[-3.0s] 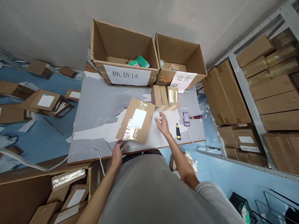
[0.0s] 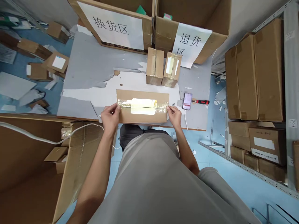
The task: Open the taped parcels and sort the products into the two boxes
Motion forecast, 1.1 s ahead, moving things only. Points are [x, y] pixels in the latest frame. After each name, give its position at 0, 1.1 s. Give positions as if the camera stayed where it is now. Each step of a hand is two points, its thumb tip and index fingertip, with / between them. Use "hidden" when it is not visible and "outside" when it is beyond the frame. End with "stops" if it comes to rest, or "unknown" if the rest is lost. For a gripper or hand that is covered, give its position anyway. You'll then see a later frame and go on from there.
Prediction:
large taped cardboard parcel with white labels: [143, 106] [156, 102]
left hand: [119, 106]/[119, 104] [156, 109]/[158, 102]
right hand: [166, 106]/[165, 106] [182, 103]/[179, 108]

